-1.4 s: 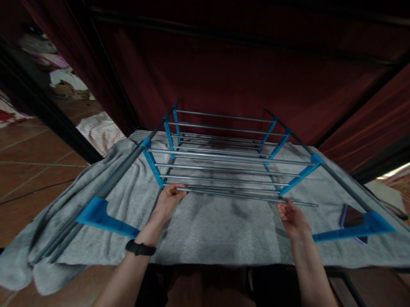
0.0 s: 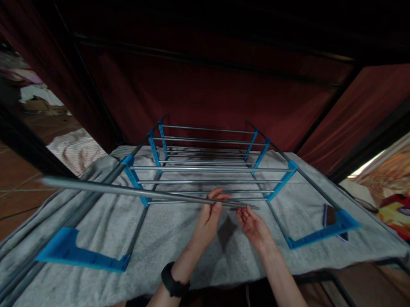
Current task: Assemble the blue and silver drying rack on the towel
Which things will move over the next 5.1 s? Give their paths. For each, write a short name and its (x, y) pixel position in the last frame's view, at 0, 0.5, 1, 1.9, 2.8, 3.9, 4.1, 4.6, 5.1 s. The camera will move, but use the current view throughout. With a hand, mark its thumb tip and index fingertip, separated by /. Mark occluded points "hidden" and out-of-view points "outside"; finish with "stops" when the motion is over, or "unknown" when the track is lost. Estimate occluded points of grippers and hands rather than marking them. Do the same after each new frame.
silver metal rod: (179, 197) (195, 175) (210, 203) (211, 212) (205, 214) (213, 210) (212, 211) (210, 213) (223, 217)
left hand: (220, 203)/(223, 192) (198, 198)/(198, 181) (211, 208)/(210, 199) (190, 217)/(188, 215) (185, 220)/(182, 219) (189, 217)/(188, 214) (189, 218)/(189, 216) (190, 219)/(191, 216) (192, 228)/(196, 225)
right hand: (246, 205)/(246, 206) (245, 207)/(241, 206) (251, 205)/(249, 202) (265, 203)/(268, 207) (273, 205)/(270, 204) (258, 201)/(262, 207) (262, 200)/(261, 205) (262, 204)/(264, 206) (269, 211)/(269, 212)

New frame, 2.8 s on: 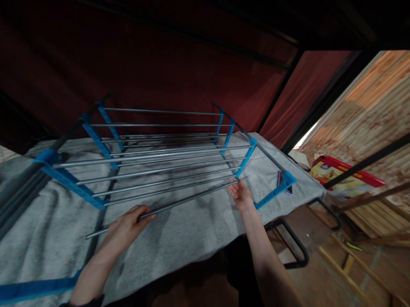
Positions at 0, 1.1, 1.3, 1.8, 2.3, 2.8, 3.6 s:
silver metal rod: (176, 203) (184, 198) (183, 198) (182, 201) (196, 201) (197, 205) (181, 205)
left hand: (153, 214)/(151, 214) (158, 210)/(157, 208) (158, 211)/(159, 209) (159, 211)/(161, 209) (163, 220)/(167, 215) (164, 224)/(172, 215) (156, 216)/(156, 214)
right hand: (240, 181)/(237, 181) (226, 180)/(230, 185) (229, 178)/(229, 183) (230, 182)/(232, 183) (237, 187)/(237, 188) (237, 188)/(236, 185) (240, 184)/(240, 183)

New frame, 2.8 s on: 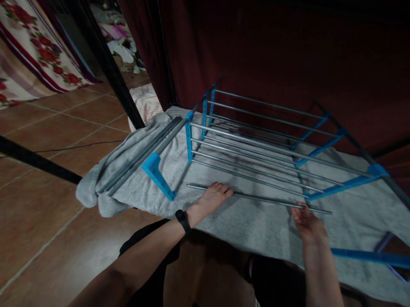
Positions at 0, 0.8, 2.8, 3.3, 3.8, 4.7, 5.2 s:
silver metal rod: (252, 197) (241, 189) (244, 186) (239, 185) (243, 187) (243, 192) (241, 196)
left hand: (223, 195)/(230, 193) (220, 185)/(219, 184) (194, 165)/(192, 165) unknown
right hand: (303, 208)/(305, 205) (312, 207)/(315, 207) (319, 213)/(320, 209) (307, 206)/(313, 206) (305, 205)/(309, 206) (297, 209)/(301, 208) (297, 209)/(302, 214)

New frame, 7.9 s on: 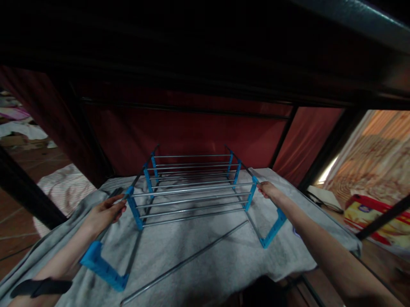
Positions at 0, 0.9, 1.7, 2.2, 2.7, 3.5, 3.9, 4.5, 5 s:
silver metal rod: (195, 255) (195, 255) (197, 258) (193, 285) (204, 248) (207, 229) (204, 232) (170, 231) (189, 206)
left hand: (132, 199)/(127, 198) (139, 284)/(149, 253) (150, 296)/(161, 279) outside (168, 278)/(172, 273) (173, 249)/(178, 235) (176, 237)/(177, 230) (196, 235)/(195, 219) (187, 229)/(188, 214)
right hand: (255, 186)/(260, 190) (256, 222)/(252, 211) outside (245, 259)/(248, 258) (242, 224)/(244, 225) (245, 226)/(245, 224) (243, 227)/(244, 225) (225, 229)/(227, 227) (222, 229)/(221, 227)

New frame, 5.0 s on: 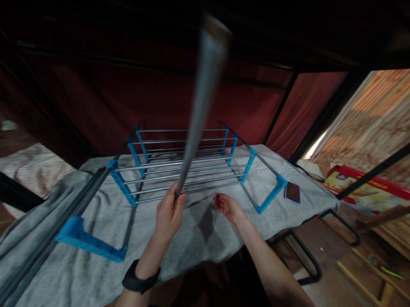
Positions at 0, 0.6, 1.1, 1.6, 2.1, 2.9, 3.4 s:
silver metal rod: (184, 175) (189, 205) (183, 207) (190, 208) (192, 208) (200, 203) (200, 204)
left hand: (183, 195)/(183, 181) (199, 206)/(203, 197) (190, 208)/(192, 204) (176, 215)/(176, 213) (165, 220)/(164, 218) (159, 216)/(157, 214) (152, 219)/(150, 219)
right hand: (218, 198)/(217, 196) (223, 196)/(224, 195) (227, 191)/(229, 191) (234, 189)/(236, 191) (241, 191)/(242, 189) (247, 190)/(248, 192) (247, 193)/(246, 191)

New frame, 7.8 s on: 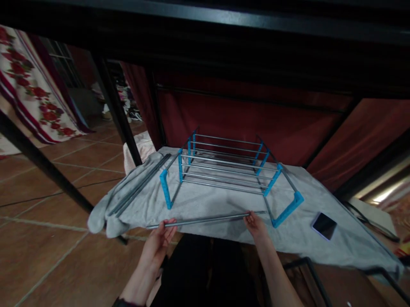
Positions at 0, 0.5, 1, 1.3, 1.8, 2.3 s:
silver metal rod: (202, 220) (178, 209) (224, 192) (217, 207) (210, 217) (218, 216)
left hand: (169, 226)/(169, 223) (197, 211)/(194, 203) (225, 198)/(229, 186) (223, 211)/(230, 203) (219, 219)/(226, 213) (204, 218)/(208, 214)
right hand: (249, 213)/(252, 214) (230, 216)/(232, 217) (245, 211)/(243, 211) (252, 214)/(253, 210) (253, 214)/(254, 213) (258, 213)/(259, 214)

